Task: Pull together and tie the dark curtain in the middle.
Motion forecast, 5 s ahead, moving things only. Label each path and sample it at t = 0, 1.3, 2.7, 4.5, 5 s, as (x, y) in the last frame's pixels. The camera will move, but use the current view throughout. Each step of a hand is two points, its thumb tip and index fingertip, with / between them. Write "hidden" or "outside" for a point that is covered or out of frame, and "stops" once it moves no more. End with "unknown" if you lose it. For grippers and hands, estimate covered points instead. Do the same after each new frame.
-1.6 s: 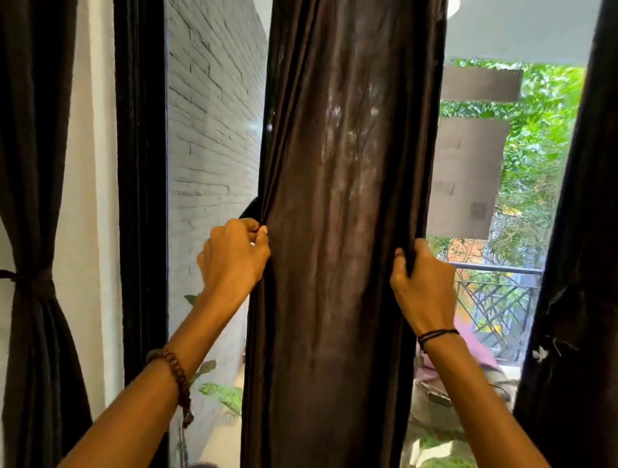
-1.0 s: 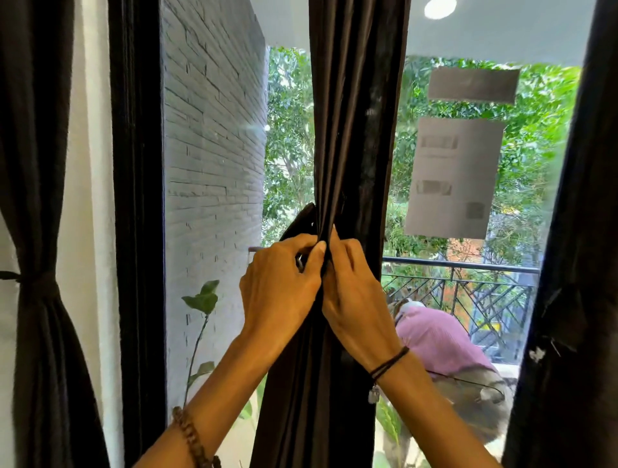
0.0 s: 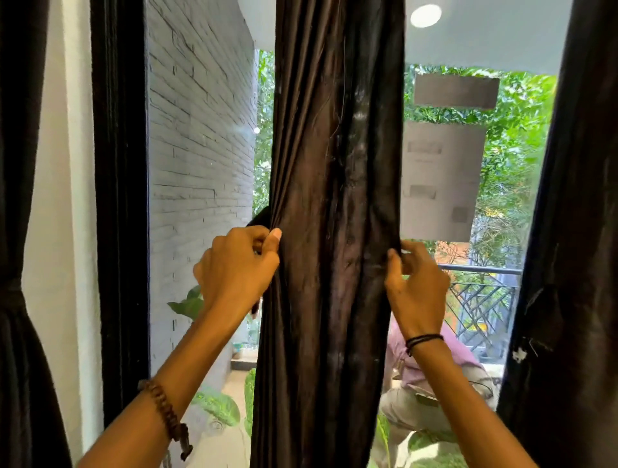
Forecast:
dark brown curtain: (333, 241) (315, 248) (327, 243) (305, 237) (304, 232)
dark fabric tieback strap: (261, 218) (261, 218) (293, 245) (305, 234) (291, 228)
left hand: (276, 224)/(273, 251) (317, 244)/(319, 242) (322, 249)/(318, 242) (336, 239)/(344, 239) unknown
right hand: (394, 251)/(399, 241) (320, 238)/(311, 244) (339, 240)/(332, 239) (349, 210)/(336, 224) unknown

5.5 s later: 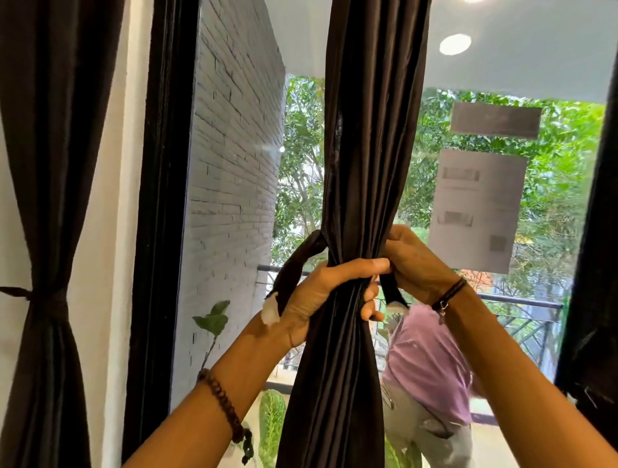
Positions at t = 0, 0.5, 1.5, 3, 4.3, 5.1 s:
dark brown curtain: (352, 256) (340, 253) (361, 250) (363, 248) (348, 245) (351, 244)
dark fabric tieback strap: (323, 249) (362, 251) (375, 251) (359, 239) (364, 241) (348, 239)
left hand: (391, 265)/(389, 281) (365, 256)/(335, 247) (368, 260)/(374, 233) (364, 258)/(372, 230) (388, 230)/(347, 244) (376, 236)/(362, 229)
right hand: (352, 247)/(344, 248) (410, 260)/(405, 248) (379, 230)/(372, 220) (379, 228)/(364, 219) (351, 271)/(357, 249) (348, 258)/(335, 270)

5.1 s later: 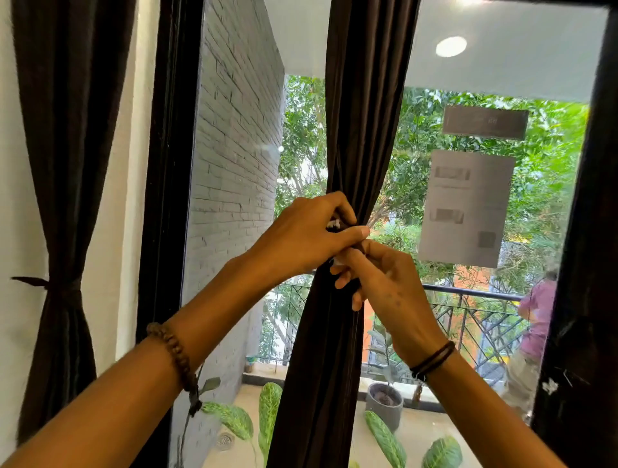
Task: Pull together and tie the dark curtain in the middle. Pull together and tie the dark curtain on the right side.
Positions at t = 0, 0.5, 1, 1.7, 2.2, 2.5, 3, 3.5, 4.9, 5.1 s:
dark brown curtain: (346, 236) (354, 243) (364, 244) (355, 243) stops
dark brown curtain: (587, 290) (587, 290) (587, 290) (587, 290) (587, 290) (587, 290) outside outside outside outside
dark fabric tieback strap: (343, 232) (354, 238) (367, 238) (360, 240) stops
left hand: (367, 226)/(355, 221) (343, 224)/(339, 230) (347, 213)/(341, 224) (388, 271)/(387, 268) (562, 295)/(563, 293) outside outside outside outside outside
right hand: (342, 247)/(330, 257) (373, 251)/(358, 267) (403, 259)/(398, 279) (421, 275)/(418, 293) (577, 283)/(579, 302) outside outside outside outside outside

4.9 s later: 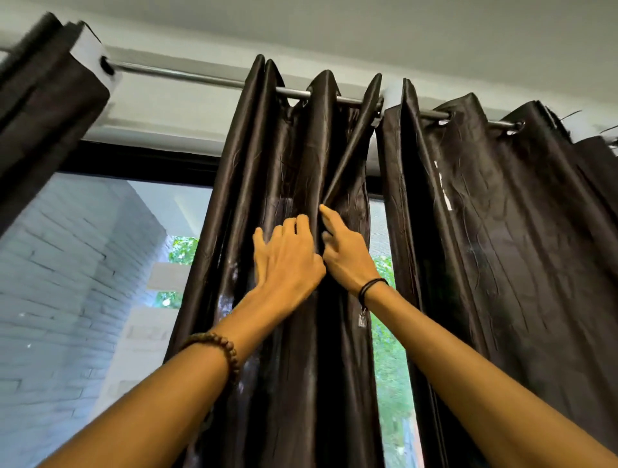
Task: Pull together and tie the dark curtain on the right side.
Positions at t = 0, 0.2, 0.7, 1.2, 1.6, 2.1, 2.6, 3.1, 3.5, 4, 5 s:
dark brown curtain: (290, 280) (268, 278) (263, 277) (228, 271) (178, 267) (166, 272) (131, 266) (54, 323) (40, 452) outside outside
left hand: (314, 251)/(303, 219) (287, 238)/(280, 208) (249, 231)/(245, 210) (226, 240)/(210, 248) (180, 235)/(163, 241) (184, 244)/(174, 221) (134, 233)/(149, 217) (101, 330)/(107, 281) (75, 467)/(83, 415) outside outside
right hand: (329, 243)/(321, 209) (296, 232)/(284, 200) (295, 213)/(310, 188) (281, 204)/(284, 193) (185, 180)/(195, 172) (221, 194)/(229, 171) (167, 195)/(169, 169) (126, 286)/(148, 259) (103, 405)/(137, 371) outside outside

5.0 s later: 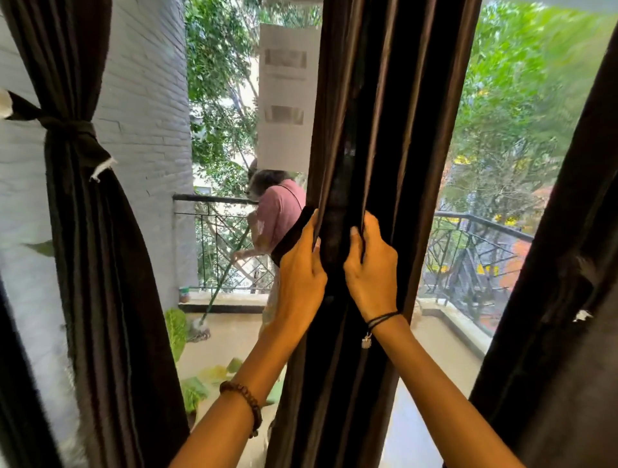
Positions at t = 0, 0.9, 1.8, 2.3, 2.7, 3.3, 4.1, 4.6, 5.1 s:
dark brown curtain: (362, 241) (368, 249) (359, 257) (360, 241) (355, 238) (362, 245) (370, 238) (357, 240) (345, 236)
left hand: (319, 239)/(314, 207) (344, 261)/(341, 218) (359, 236)/(349, 229) (322, 224)/(313, 244) (295, 220)/(292, 234) (319, 235)/(328, 238) (332, 219)/(339, 234) (305, 215)/(301, 242) (314, 222)/(311, 242)
right hand: (355, 231)/(360, 203) (343, 259)/(354, 222) (320, 282)/(332, 239) (370, 252)/(390, 227) (370, 235)/(409, 212) (332, 248)/(344, 211) (359, 252)/(370, 226) (411, 241)/(422, 213) (359, 244)/(365, 213)

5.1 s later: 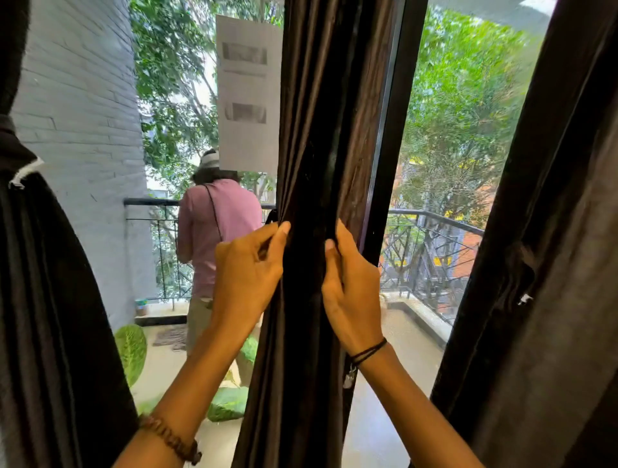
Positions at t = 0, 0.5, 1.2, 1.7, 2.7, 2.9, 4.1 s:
dark brown curtain: (317, 236) (306, 235) (336, 227) (333, 230) (318, 234) (319, 231) (334, 239)
dark fabric tieback strap: (271, 216) (271, 216) (271, 216) (271, 216) (355, 245) (305, 224) (351, 247)
left hand: (284, 223)/(281, 244) (301, 241)/(309, 224) (329, 234)/(304, 232) (365, 238)/(351, 234) (345, 231)/(346, 254) (349, 231)/(348, 239) (342, 213)/(337, 203)
right hand: (331, 244)/(335, 211) (309, 236)/(298, 218) (340, 221)/(326, 219) (326, 242)/(310, 264) (335, 214)/(342, 250) (344, 213)/(342, 236) (332, 236)/(326, 223)

